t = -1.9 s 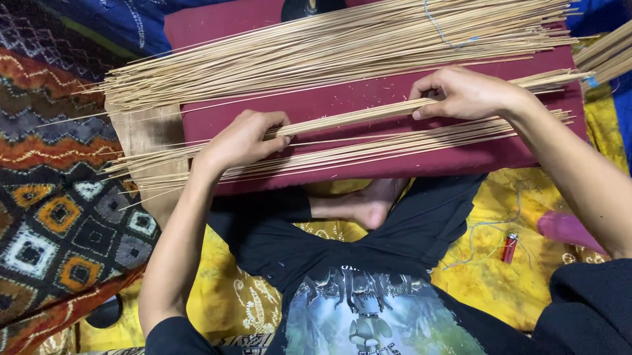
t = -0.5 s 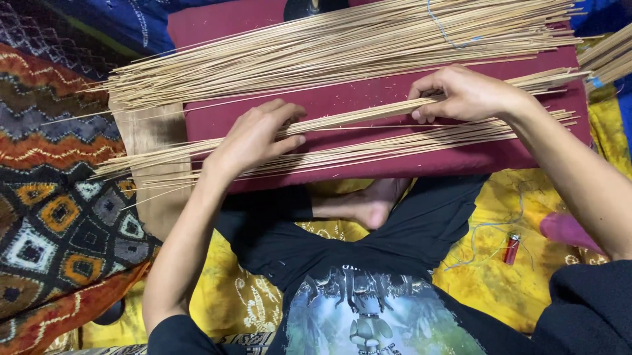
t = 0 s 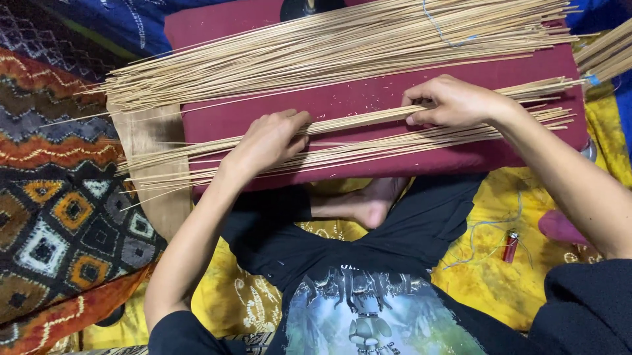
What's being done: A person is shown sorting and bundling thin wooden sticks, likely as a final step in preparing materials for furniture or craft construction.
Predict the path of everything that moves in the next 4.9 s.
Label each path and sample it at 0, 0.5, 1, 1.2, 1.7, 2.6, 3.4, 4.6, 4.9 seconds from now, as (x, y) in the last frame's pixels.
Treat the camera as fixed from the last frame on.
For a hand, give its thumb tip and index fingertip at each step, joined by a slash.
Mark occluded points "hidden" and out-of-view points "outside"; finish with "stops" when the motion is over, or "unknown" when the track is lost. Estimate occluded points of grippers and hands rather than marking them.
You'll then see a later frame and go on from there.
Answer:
left hand: (302, 141)/(304, 127) (288, 146)/(291, 134) (287, 143)/(285, 126) (288, 146)/(286, 129) (286, 144)/(287, 131) (297, 140)/(287, 135) (290, 143)/(290, 130) stops

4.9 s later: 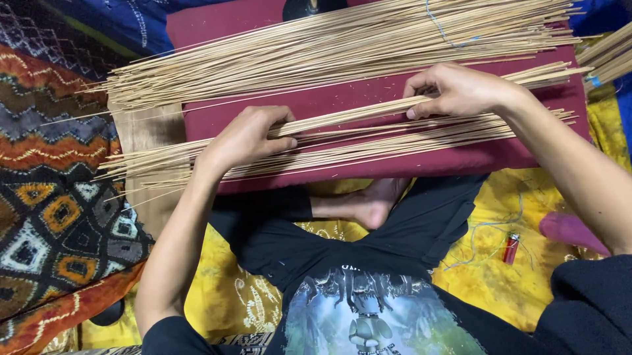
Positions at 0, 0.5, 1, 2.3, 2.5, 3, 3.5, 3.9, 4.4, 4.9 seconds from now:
left hand: (292, 145)/(289, 129) (291, 135)/(289, 123) (298, 137)/(290, 128) (298, 138)/(289, 129) (298, 133)/(290, 129) (295, 140)/(290, 129) (297, 138)/(290, 128) (298, 137)/(291, 130) (300, 139)/(290, 135) (297, 146)/(293, 138)

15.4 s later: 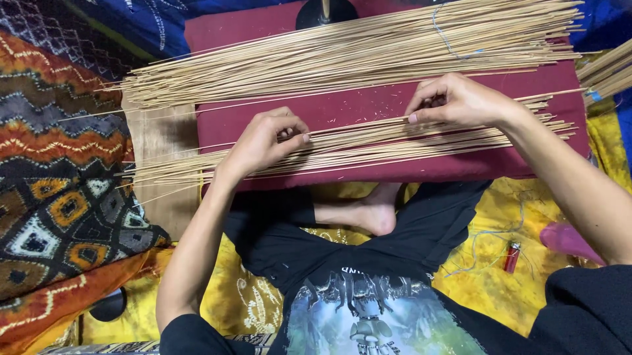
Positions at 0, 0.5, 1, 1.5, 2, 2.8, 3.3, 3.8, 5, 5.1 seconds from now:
small bundle of thin wooden sticks: (352, 138) (358, 150) (365, 178) (376, 166) (365, 148) stops
single thin wooden stick: hidden hidden hidden hidden hidden hidden (313, 58) (226, 91) (214, 120) (219, 117)
left hand: (304, 141)/(306, 138) (335, 184)/(332, 133) (340, 177)/(339, 175) (339, 180)/(344, 162) (336, 157)/(341, 144) (371, 124)/(374, 106) (335, 82)/(339, 79) (275, 83)/(286, 84) (340, 96)/(341, 93) (341, 96)/(343, 92)
right hand: (414, 124)/(409, 122) (392, 177)/(394, 129) (411, 180)/(413, 166) (427, 168)/(419, 154) (415, 140)/(419, 121) (425, 76)/(421, 73) (411, 72)/(408, 70) (439, 82)/(439, 79) (417, 84)/(411, 76) (403, 89)/(398, 81)

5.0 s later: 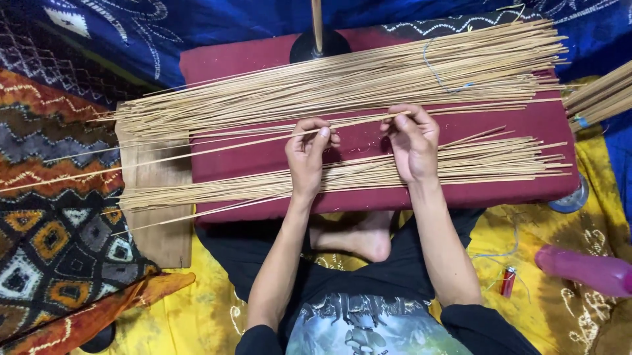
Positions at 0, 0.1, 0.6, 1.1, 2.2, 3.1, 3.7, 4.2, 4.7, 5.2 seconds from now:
single thin wooden stick: (202, 153) (207, 149) (221, 148) (233, 146) (251, 138) (256, 137) (254, 139) (259, 141) (273, 139) (294, 135)
left hand: (327, 128)/(328, 124) (329, 128)/(330, 124) (318, 126)/(324, 124) (317, 127)/(322, 124) (317, 130)/(320, 125) (333, 132)/(334, 127) (336, 136)/(335, 130) (337, 137)/(336, 131) (333, 132)/(336, 129) (328, 130)/(331, 127)
right hand: (400, 116)/(394, 109) (387, 121)/(382, 113) (420, 108)/(410, 107) (408, 112)/(403, 107) (412, 114)/(406, 109) (377, 131)/(372, 124) (374, 132)/(372, 128) (387, 125)/(384, 122) (378, 130)/(376, 124) (378, 128)/(376, 123)

